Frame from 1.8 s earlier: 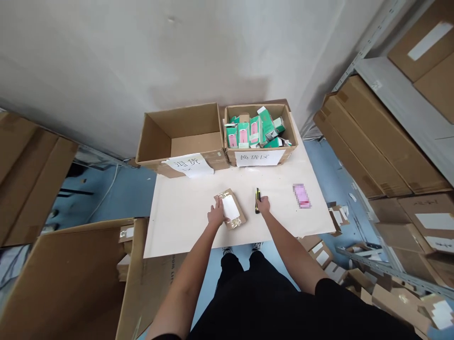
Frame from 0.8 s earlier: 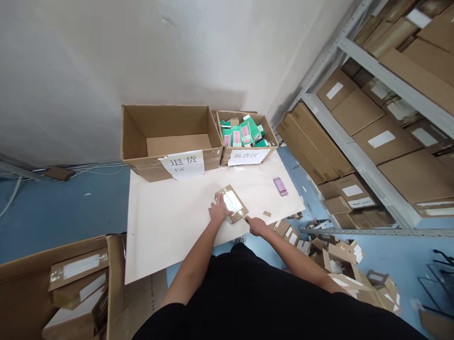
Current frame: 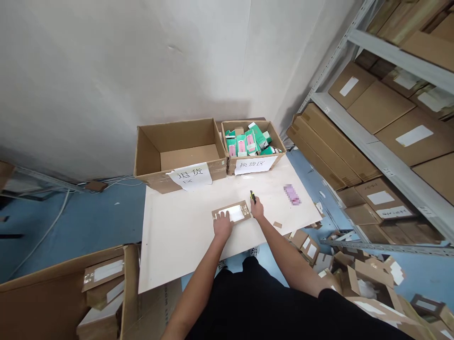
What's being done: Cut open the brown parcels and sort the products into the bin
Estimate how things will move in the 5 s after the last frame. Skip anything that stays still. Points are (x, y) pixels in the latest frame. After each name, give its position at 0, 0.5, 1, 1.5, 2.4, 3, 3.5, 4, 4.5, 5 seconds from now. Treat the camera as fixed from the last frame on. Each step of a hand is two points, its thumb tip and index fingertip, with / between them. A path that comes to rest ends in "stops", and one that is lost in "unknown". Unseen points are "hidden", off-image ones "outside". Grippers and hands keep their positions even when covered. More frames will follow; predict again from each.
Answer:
small brown cardboard parcel: (231, 213) (231, 213) (231, 213) (226, 210) (222, 219) (222, 219) (222, 220) (222, 219) (221, 219) (228, 215)
black and yellow utility knife: (253, 198) (251, 206) (257, 217) (245, 201) (244, 199) (242, 212) (245, 213) (245, 214) (250, 220) (248, 209)
left hand: (233, 222)/(228, 213) (233, 222)/(233, 211) (234, 222)/(234, 209) (219, 223)/(219, 216) (224, 227)/(225, 215) (226, 226)/(226, 215) (226, 226)/(226, 215) (225, 227)/(226, 215) (225, 226)/(226, 215) (222, 225)/(219, 217)
right hand: (250, 201)/(252, 198) (251, 207)/(251, 210) (254, 215)/(257, 218) (235, 207)/(243, 205) (240, 203)/(243, 204) (241, 213)/(243, 215) (243, 213)/(244, 217) (242, 215)/(245, 218) (247, 219)/(249, 223) (237, 211)/(243, 211)

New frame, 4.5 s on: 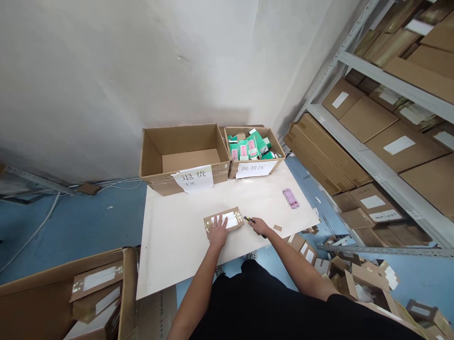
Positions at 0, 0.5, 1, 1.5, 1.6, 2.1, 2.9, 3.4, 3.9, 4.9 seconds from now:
small brown cardboard parcel: (223, 221) (230, 217) (222, 224) (220, 219) (220, 221) (221, 222) (221, 220) (222, 220) (237, 210) (237, 208)
black and yellow utility knife: (252, 222) (250, 211) (245, 220) (238, 226) (237, 229) (220, 207) (232, 232) (240, 222) (255, 192) (259, 205)
left hand: (228, 229)/(228, 217) (224, 227)/(222, 219) (215, 234)/(209, 227) (212, 232)/(205, 220) (209, 227)/(202, 216) (220, 233)/(212, 212) (220, 233)/(213, 211) (220, 231)/(214, 213) (240, 227)/(235, 218) (238, 216)/(232, 208)
right hand: (249, 221)/(252, 225) (240, 213)/(244, 214) (243, 211)/(240, 216) (235, 214)/(233, 220) (232, 217)/(231, 223) (217, 209)/(220, 210) (233, 239)/(233, 237) (235, 225)/(241, 224) (248, 197)/(254, 195) (256, 211)/(257, 209)

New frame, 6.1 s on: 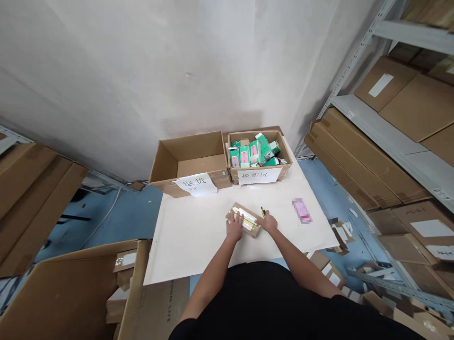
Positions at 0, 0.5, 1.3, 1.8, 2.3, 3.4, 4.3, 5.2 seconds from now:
small brown cardboard parcel: (245, 220) (237, 215) (236, 214) (238, 215) (239, 217) (243, 216) stops
black and yellow utility knife: (264, 212) (257, 207) (259, 213) (270, 222) (269, 216) stops
left hand: (239, 232)/(243, 215) (238, 224)/(235, 214) (238, 222)/(236, 214) (234, 219)/(224, 211) (235, 221)/(226, 219) (229, 221)/(226, 212) (242, 236)/(244, 236) (241, 235)/(244, 225)
right hand: (255, 219)/(263, 215) (255, 206)/(256, 209) (258, 215)/(259, 216) (272, 222)/(272, 220) (240, 216)/(249, 206) (254, 213)/(255, 203) (249, 207)/(244, 198) (240, 217)/(239, 202)

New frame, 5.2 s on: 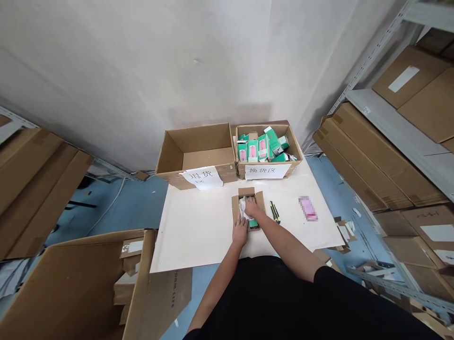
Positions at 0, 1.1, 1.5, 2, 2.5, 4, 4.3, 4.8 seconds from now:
small brown cardboard parcel: (248, 210) (253, 210) (253, 208) (251, 207) (236, 211) (213, 221) stops
green and white product box: (253, 223) (253, 209) (253, 203) (252, 204) (252, 203) (253, 206) stops
white plastic padding: (243, 210) (248, 213) (249, 210) (248, 215) (239, 215) (221, 220) stops
left hand: (246, 230)/(250, 220) (248, 229)/(250, 230) (251, 226)/(255, 223) (246, 226)/(248, 227) (233, 228)/(236, 225) (247, 204)/(250, 198) (251, 215)/(249, 198) (252, 214)/(250, 199)
right hand: (246, 212)/(245, 197) (258, 213)/(250, 203) (251, 210)/(248, 204) (251, 206)/(249, 197) (255, 207)/(251, 196) (252, 210)/(254, 198) (260, 206)/(255, 199) (248, 211)/(252, 201)

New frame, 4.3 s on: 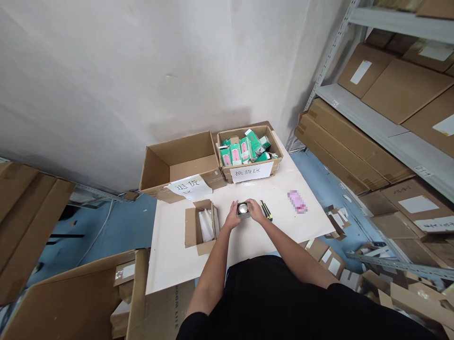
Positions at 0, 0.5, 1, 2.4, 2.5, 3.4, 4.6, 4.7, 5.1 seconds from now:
green and white product box: (243, 210) (241, 211) (245, 211) (253, 218) (253, 218) (253, 218) (246, 214) stops
pale blue bottle: (243, 209) (241, 209) (246, 190) (247, 191) (247, 191) (244, 193) (242, 205) stops
left hand: (243, 218)/(239, 201) (243, 217)/(240, 202) (249, 220)/(243, 202) (249, 182)/(223, 161) (248, 182)/(224, 162) (245, 189)/(233, 168) (243, 205)/(242, 195) (242, 204)/(240, 194) (244, 208)/(246, 199)
right hand: (250, 208)/(244, 201) (239, 215)/(242, 204) (242, 184)/(244, 177) (246, 203)/(257, 169) (245, 202)/(259, 168) (246, 208)/(252, 177) (249, 203)/(252, 211) stops

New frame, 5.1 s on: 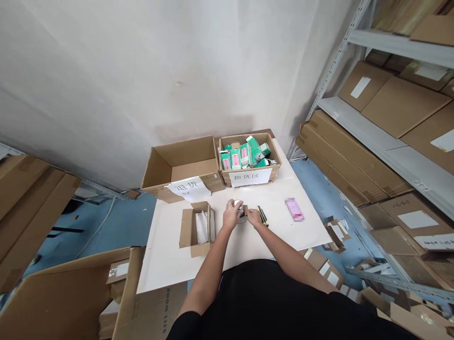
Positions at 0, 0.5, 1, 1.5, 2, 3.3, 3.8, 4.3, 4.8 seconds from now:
small brown cardboard parcel: (198, 229) (198, 229) (198, 229) (198, 229) (198, 229) (196, 230) (208, 226) (246, 213) outside
green and white product box: (242, 214) (239, 215) (239, 213) (239, 199) (248, 151) (249, 153) (249, 153) (249, 153) hidden
white plastic padding: (201, 227) (201, 227) (201, 227) (201, 227) (201, 227) (196, 223) (202, 230) (238, 220) outside
left hand: (240, 211)/(242, 203) (231, 218)/(232, 209) (239, 218)/(232, 207) (237, 204)/(233, 198) (244, 158)/(240, 147) (194, 241)/(194, 230) (199, 250)/(203, 247) (231, 238)/(234, 237) outside
right hand: (244, 207)/(246, 216) (238, 215)/(241, 211) (242, 218)/(242, 207) (239, 204)/(242, 200) (248, 154)/(252, 154) (196, 238)/(188, 230) (214, 250)/(214, 240) (245, 242)/(245, 240) outside

